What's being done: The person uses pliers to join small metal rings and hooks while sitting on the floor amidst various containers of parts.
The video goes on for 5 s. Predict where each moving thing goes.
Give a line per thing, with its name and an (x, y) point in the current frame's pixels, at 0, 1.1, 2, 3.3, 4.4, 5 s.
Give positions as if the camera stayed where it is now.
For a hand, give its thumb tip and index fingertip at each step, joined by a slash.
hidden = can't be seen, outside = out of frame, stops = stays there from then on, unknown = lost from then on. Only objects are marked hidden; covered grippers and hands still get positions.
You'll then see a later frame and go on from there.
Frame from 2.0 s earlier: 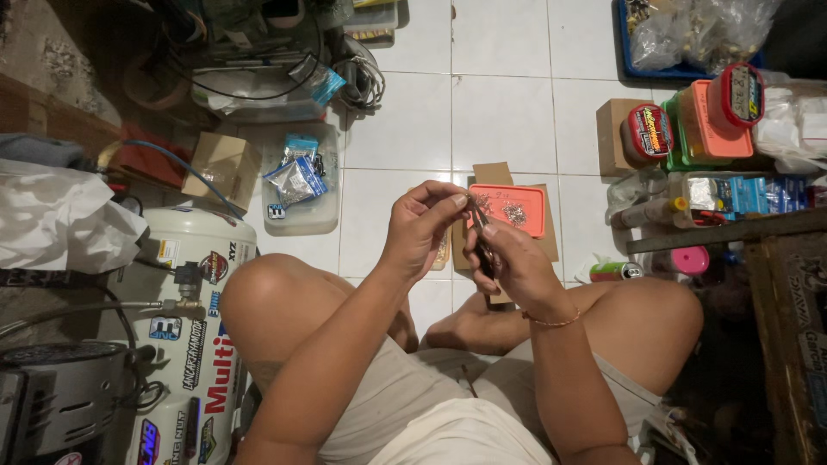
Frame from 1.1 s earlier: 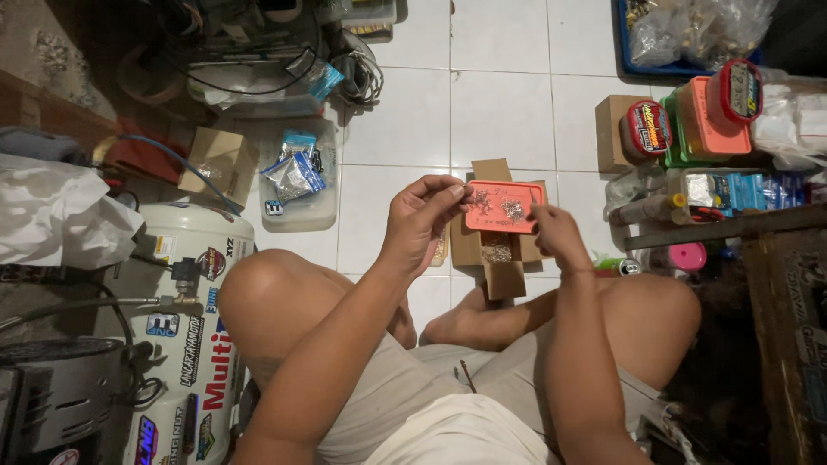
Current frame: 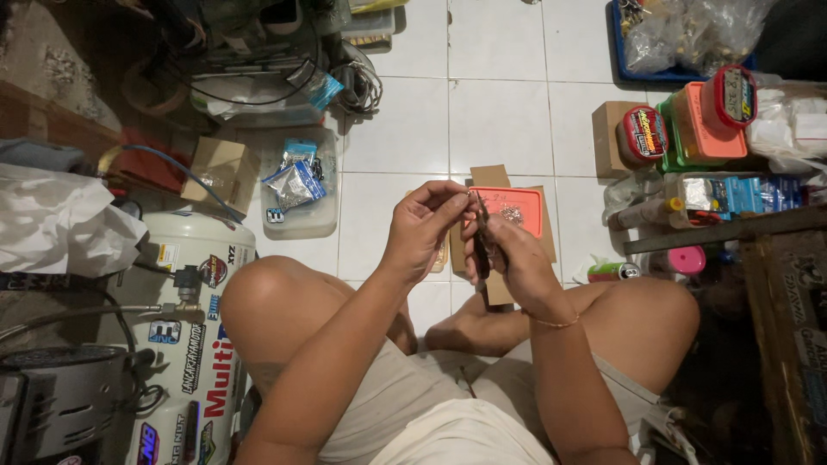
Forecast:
dark-handled needle-nose pliers: (482, 222) (480, 228) (478, 230) (487, 219) (489, 210) (506, 210)
small metal hook with ring: (470, 194) (471, 201) (469, 199) (442, 183) (468, 204) (474, 205)
left hand: (464, 197)/(464, 186) (472, 203)/(471, 191) (463, 201)/(463, 191) (438, 184)/(437, 173) (471, 209)/(468, 193) (472, 214)/(474, 198)
right hand: (493, 221)/(467, 231) (493, 227)/(463, 244) (484, 229)/(458, 242) (478, 220)/(486, 218) (474, 212)/(475, 207) (481, 211)/(482, 205)

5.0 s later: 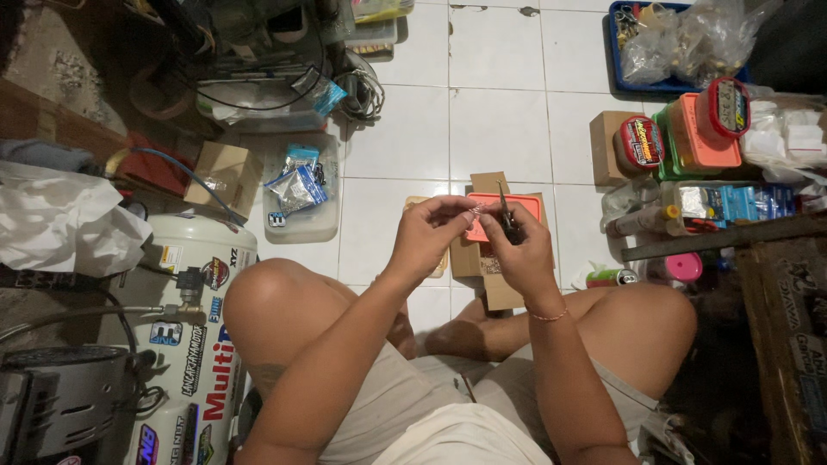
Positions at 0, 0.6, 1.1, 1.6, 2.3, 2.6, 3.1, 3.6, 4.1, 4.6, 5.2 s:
dark-handled needle-nose pliers: (507, 216) (514, 210) (497, 218) (482, 222) (486, 220) (485, 221) (480, 221) (475, 221) (472, 224) (468, 223) (473, 243)
left hand: (473, 219)/(476, 204) (475, 219)/(483, 205) (471, 210)/(467, 195) (467, 206)/(460, 195) (471, 209)/(465, 196) (472, 211)/(465, 196) (472, 211)/(463, 199) (468, 208)/(458, 194) (462, 205)/(455, 194) (457, 213)/(457, 201) (456, 210)/(453, 200)
right hand: (482, 216)/(483, 211) (490, 217)/(490, 213) (502, 225)/(494, 198) (486, 232)/(477, 201) (496, 230)/(484, 196) (496, 237)/(485, 205) (481, 233)/(475, 195) (477, 232)/(469, 195) (480, 233)/(469, 210) (472, 234)/(465, 238) (478, 227)/(460, 238)

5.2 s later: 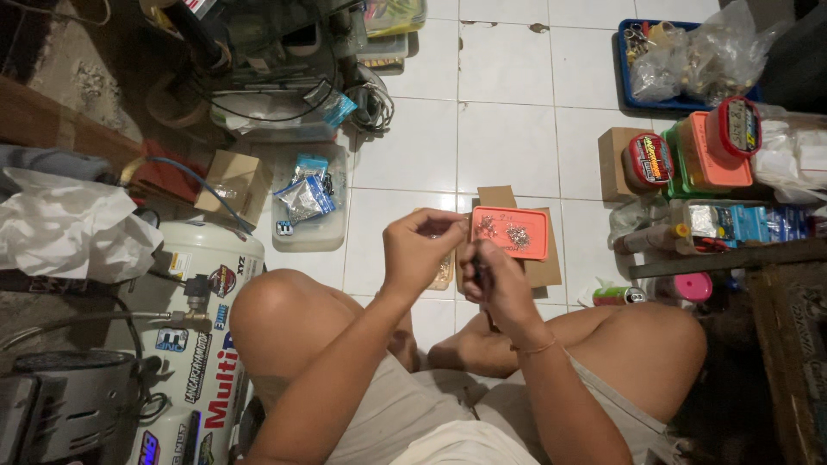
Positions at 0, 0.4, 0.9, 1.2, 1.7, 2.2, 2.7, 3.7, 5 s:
dark-handled needle-nose pliers: (478, 258) (478, 255) (473, 246) (476, 245) (484, 237) (490, 234) (505, 232) (516, 242) (502, 231)
left hand: (462, 226)/(460, 216) (473, 224)/(467, 214) (464, 232)/(463, 221) (471, 230)/(468, 222) (460, 215)/(453, 207) (451, 233)/(457, 230) (485, 256)/(481, 256) (466, 214)/(454, 215) (468, 221)/(459, 209)
right hand: (484, 243)/(466, 254) (488, 245)/(457, 256) (476, 250)/(469, 257) (478, 246)/(471, 256) (473, 247)/(460, 237) (482, 241)/(472, 239) (496, 233)/(483, 231) (500, 247)/(508, 251) (496, 239)/(500, 235)

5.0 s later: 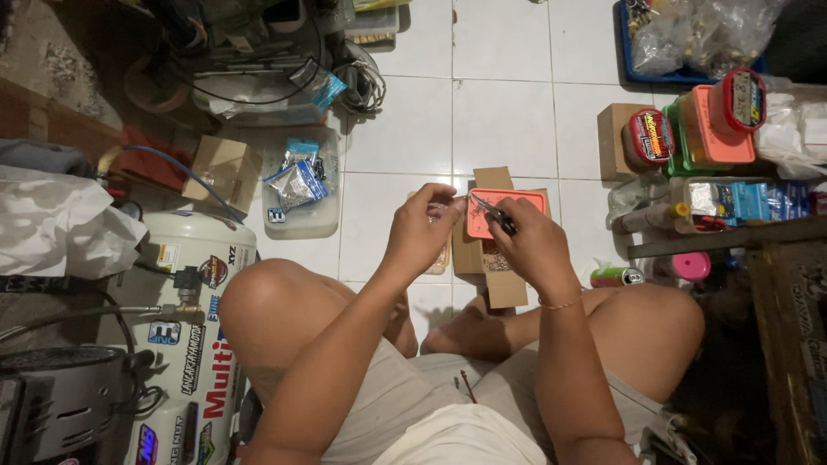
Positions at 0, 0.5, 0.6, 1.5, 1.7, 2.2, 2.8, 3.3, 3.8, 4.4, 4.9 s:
dark-handled needle-nose pliers: (498, 216) (493, 224) (492, 224) (482, 224) (475, 224) hidden hidden (460, 229) (489, 210) hidden hidden
small metal hook with ring: (464, 196) (464, 203) (469, 204) (443, 195) (427, 178) (428, 170) (437, 174) (420, 177) (424, 177) stops
left hand: (462, 206)/(452, 194) (462, 195)/(464, 193) (468, 207)/(465, 199) (440, 205)/(445, 187) (422, 184)/(426, 169) (423, 175)/(425, 160) (433, 179)/(433, 165) (415, 180)/(429, 168) stops
right hand: (492, 224)/(496, 220) (490, 232)/(496, 228) (489, 233)/(494, 228) (465, 232)/(462, 229) (457, 232)/(456, 230) (442, 245)/(445, 251) (429, 252)/(437, 259) (459, 234)/(459, 244) (485, 223)/(486, 230) (455, 246)/(464, 247) (441, 254)/(451, 252)

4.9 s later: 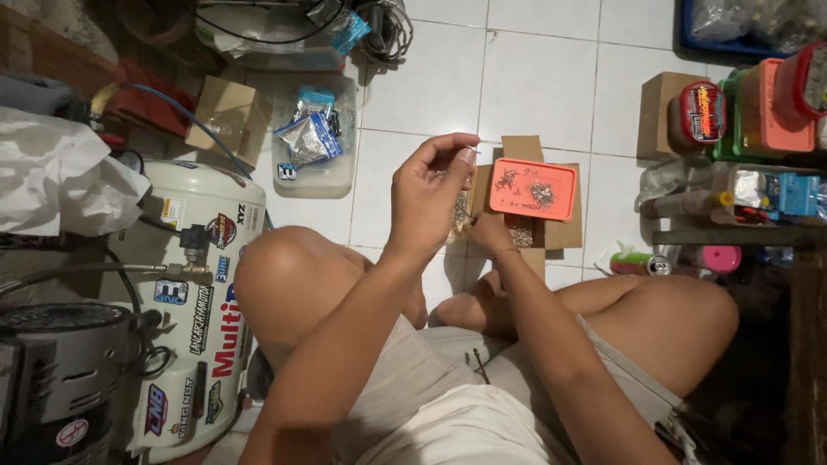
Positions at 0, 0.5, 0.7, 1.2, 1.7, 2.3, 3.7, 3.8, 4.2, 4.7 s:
dark-handled needle-nose pliers: hidden hidden hidden hidden hidden (553, 194) (538, 179) (539, 172) (532, 215) (529, 226)
small metal hook with ring: (474, 146) (477, 150) (476, 149) (476, 150) (479, 151) (489, 159) (490, 159) (490, 159) (525, 189) (527, 194)
left hand: (467, 155)/(474, 141) (472, 155)/(477, 139) (472, 155)/(477, 139) (473, 154)/(478, 140) (476, 154)/(481, 140) (485, 164)/(486, 148) (483, 165)/(489, 151) (483, 163)/(490, 149) (517, 191)/(512, 167) (525, 201)/(515, 177)
right hand: (461, 227)/(471, 225) (450, 228)/(462, 227) (449, 229)/(460, 228) (457, 227)/(467, 227) (459, 225)/(468, 225) (547, 196)/(553, 197) (522, 183)/(527, 189) (523, 175)/(524, 192) (520, 225)/(511, 242) (525, 235)/(503, 245)

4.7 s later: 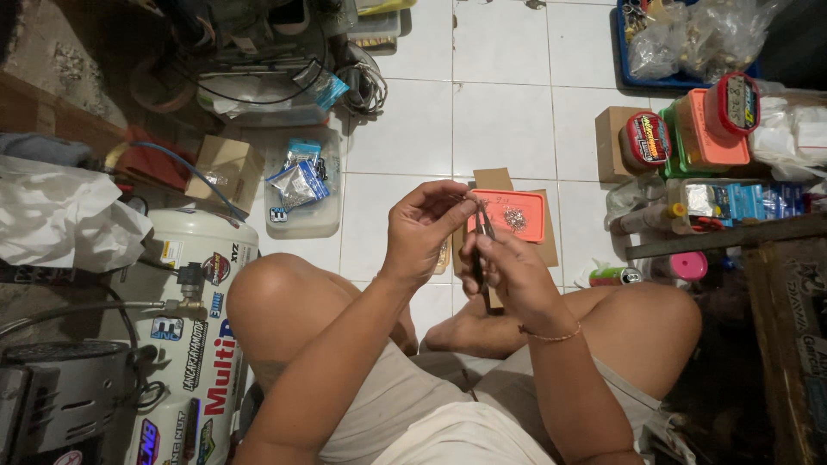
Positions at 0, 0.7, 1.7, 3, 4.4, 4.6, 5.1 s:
dark-handled needle-nose pliers: (483, 229) (482, 228) (480, 228) (522, 213) (476, 217) stops
small metal hook with ring: (477, 200) (475, 201) (472, 200) (490, 216) (464, 198) stops
left hand: (475, 206)/(466, 187) (474, 206)/(464, 186) (471, 206)/(460, 186) (486, 219)/(491, 206) (466, 203)/(456, 190) (465, 203)/(457, 192) (462, 208)/(460, 196)
right hand: (480, 236)/(464, 248) (484, 233)/(465, 251) (489, 230)/(469, 251) (499, 216)/(496, 216) (485, 229)/(472, 195) (486, 229)/(472, 195) (475, 226)/(470, 230)

